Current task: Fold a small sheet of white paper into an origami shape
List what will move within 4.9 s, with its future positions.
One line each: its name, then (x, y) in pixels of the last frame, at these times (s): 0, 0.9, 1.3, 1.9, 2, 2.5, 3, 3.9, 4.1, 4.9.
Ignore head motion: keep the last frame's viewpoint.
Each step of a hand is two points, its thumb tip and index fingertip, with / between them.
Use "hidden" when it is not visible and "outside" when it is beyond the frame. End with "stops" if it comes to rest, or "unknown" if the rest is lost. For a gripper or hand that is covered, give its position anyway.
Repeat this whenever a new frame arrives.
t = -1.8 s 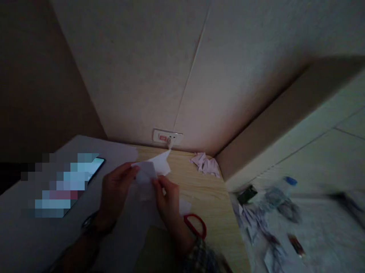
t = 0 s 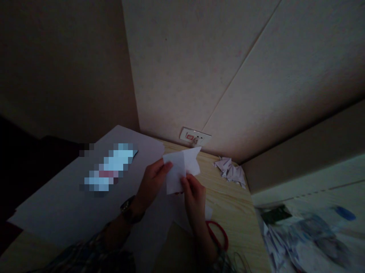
small creased white origami paper: (181, 168) (177, 163) (177, 162) (180, 165) (181, 166) (178, 165) (178, 168) (180, 178) (179, 177) (183, 173)
red-handled scissors: (214, 234) (202, 230) (207, 198) (212, 197) stops
small flat white paper sheet: (187, 213) (187, 213) (192, 191) (182, 193) stops
left hand: (174, 163)/(173, 170) (168, 160)/(161, 168) (169, 159)/(164, 166) (172, 161)/(174, 163) (174, 161)/(175, 164) (170, 159)/(173, 161) (170, 160)/(174, 162) (168, 160)/(168, 152) (169, 160)/(170, 152) (174, 161)/(179, 162)
right hand: (182, 177)/(176, 184) (209, 219)/(205, 218) (212, 191)/(208, 190) (180, 177)/(175, 181) (181, 178)/(178, 184) (191, 173)/(186, 182) (206, 187)/(205, 196) (183, 174)/(186, 181) (183, 175)/(187, 186) (185, 172)/(184, 180)

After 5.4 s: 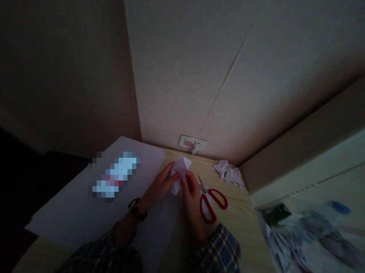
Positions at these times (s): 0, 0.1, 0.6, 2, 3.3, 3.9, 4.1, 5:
small creased white origami paper: (180, 174) (181, 173) (185, 176) (183, 187) (178, 190) stops
left hand: (180, 172)/(182, 165) (181, 172)/(182, 164) (185, 180)/(188, 173) (184, 188)/(185, 186) (182, 179)/(177, 188) (185, 189)/(181, 191) stops
right hand: (182, 176)/(179, 172) (188, 176)/(189, 170) (187, 184)/(195, 166) (193, 177)/(192, 180) (190, 177)/(190, 184) stops

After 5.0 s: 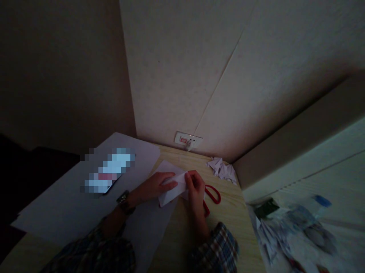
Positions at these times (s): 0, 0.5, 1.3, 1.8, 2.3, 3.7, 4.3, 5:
small creased white origami paper: (173, 188) (179, 182) (183, 179) (180, 180) (178, 181) (174, 185) (174, 182) (175, 176)
left hand: (179, 182)/(175, 187) (177, 190)/(179, 168) (172, 172)/(171, 169) (169, 174)/(169, 172) (164, 172)/(166, 175) (177, 176)/(175, 177) (176, 176)/(176, 177) (172, 173)/(175, 166)
right hand: (187, 174)/(185, 180) (196, 172)/(193, 178) (200, 173)/(198, 178) (196, 174)/(195, 181) (194, 174)/(194, 183) (188, 175)/(186, 182) (180, 177)/(180, 180) (181, 178)/(181, 183)

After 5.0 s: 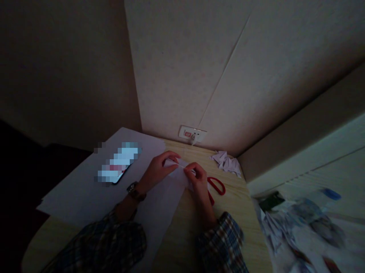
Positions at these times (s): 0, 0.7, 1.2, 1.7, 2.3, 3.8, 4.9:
small creased white origami paper: (180, 168) (180, 168) (181, 169) (181, 167) (179, 169) (183, 170) (187, 162)
left hand: (176, 165)/(180, 158) (179, 167)/(182, 161) (179, 166)/(180, 163) (180, 167)/(183, 164) (178, 163)/(176, 157) (181, 165)/(175, 168) (184, 166)/(181, 162)
right hand: (185, 169)/(186, 174) (184, 169)/(183, 171) (186, 169)/(185, 171) (183, 169)/(183, 172) (192, 165)/(193, 169) (188, 166)/(186, 173) (184, 168)/(184, 165)

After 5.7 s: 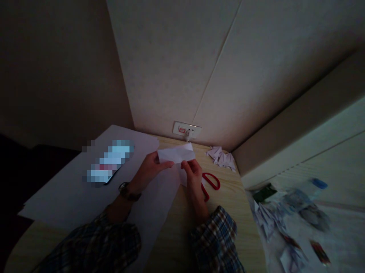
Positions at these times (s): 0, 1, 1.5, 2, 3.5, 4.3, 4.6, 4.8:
small creased white origami paper: (176, 154) (177, 156) (177, 155) (179, 158) (174, 163) (174, 169) (176, 171) (176, 173)
left hand: (176, 162)/(173, 155) (175, 163)/(171, 156) (175, 164)/(171, 158) (175, 162)/(170, 160) (175, 160)/(170, 163) (174, 158)/(174, 161) stops
right hand: (182, 162)/(182, 164) (192, 160)/(191, 168) (180, 164)/(182, 165) (177, 163)/(180, 167) (181, 163)/(183, 168) (180, 163)/(183, 169) (180, 164)/(181, 165) (179, 165)/(180, 166)

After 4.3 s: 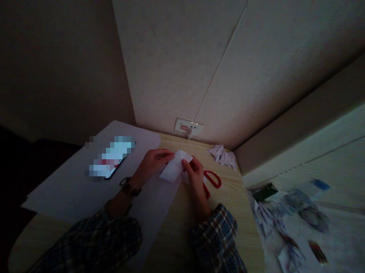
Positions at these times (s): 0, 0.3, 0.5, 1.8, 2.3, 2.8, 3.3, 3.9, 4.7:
right hand: (182, 160)/(185, 166) (182, 161)/(183, 162) (181, 162)/(182, 163) (177, 163)/(183, 168) (184, 159)/(187, 167) (187, 159)/(187, 169) (177, 162)/(177, 171) (178, 160)/(181, 174) (176, 162)/(176, 170)

